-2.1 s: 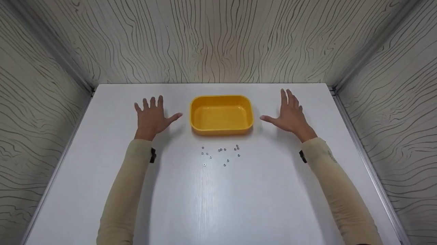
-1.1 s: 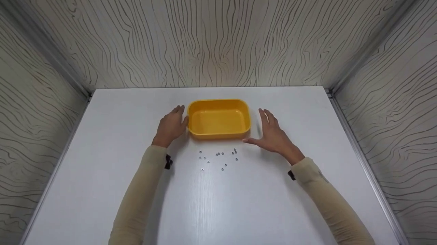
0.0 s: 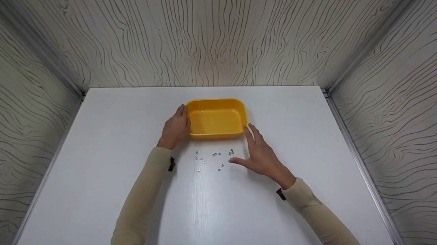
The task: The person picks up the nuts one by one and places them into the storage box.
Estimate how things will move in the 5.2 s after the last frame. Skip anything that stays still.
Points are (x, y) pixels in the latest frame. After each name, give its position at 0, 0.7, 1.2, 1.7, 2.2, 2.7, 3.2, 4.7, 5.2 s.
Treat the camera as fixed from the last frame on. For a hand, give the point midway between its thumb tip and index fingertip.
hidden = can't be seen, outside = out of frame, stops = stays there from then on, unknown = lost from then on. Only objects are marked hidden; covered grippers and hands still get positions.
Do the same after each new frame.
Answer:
right hand: (242, 149) (237, 162) (238, 169) (238, 168) (240, 170) (241, 169) (241, 169) (244, 170) (240, 163)

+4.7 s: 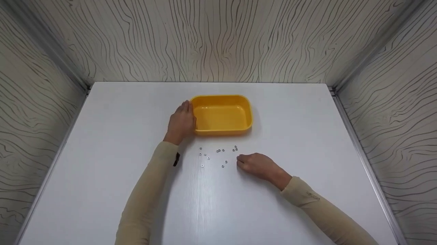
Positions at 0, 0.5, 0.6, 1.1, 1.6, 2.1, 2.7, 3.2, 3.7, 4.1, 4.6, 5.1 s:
small silver metal nut: hidden hidden hidden hidden hidden hidden hidden (236, 109) (234, 108) (233, 108) (232, 108) (224, 116)
right hand: (248, 167) (244, 160) (244, 159) (241, 153) (244, 144) (245, 134) (247, 122) (242, 115) (241, 111) stops

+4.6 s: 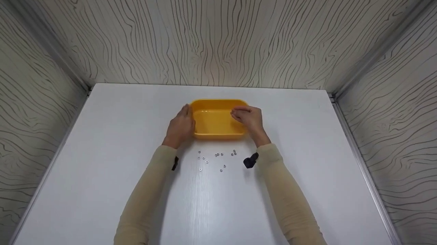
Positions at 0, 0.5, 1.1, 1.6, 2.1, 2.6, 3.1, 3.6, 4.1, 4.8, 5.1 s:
small silver metal nut: (231, 112) (224, 120) stops
right hand: (239, 116) (239, 114) (243, 116) (241, 125) (235, 140) (238, 153) (239, 163) (239, 162) (239, 164) (241, 167) (241, 168)

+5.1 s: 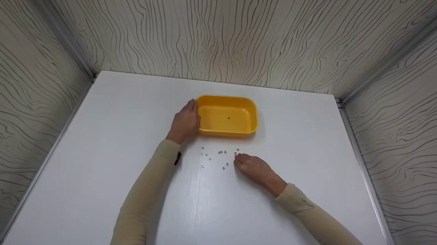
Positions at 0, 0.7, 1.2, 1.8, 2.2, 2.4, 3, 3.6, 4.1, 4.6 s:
right hand: (244, 167) (244, 166) (243, 166) (241, 166) (239, 164) (238, 160) (239, 150) (237, 140) (240, 125) (242, 118)

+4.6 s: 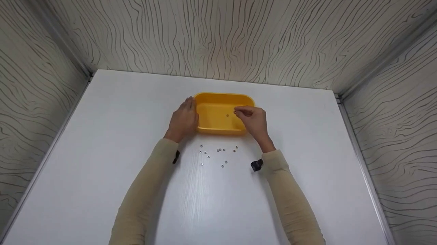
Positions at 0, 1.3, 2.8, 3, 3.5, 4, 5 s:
small silver metal nut: (235, 111) (228, 127) stops
right hand: (240, 116) (244, 116) (238, 152) (240, 153) (244, 156) (248, 158) (249, 159)

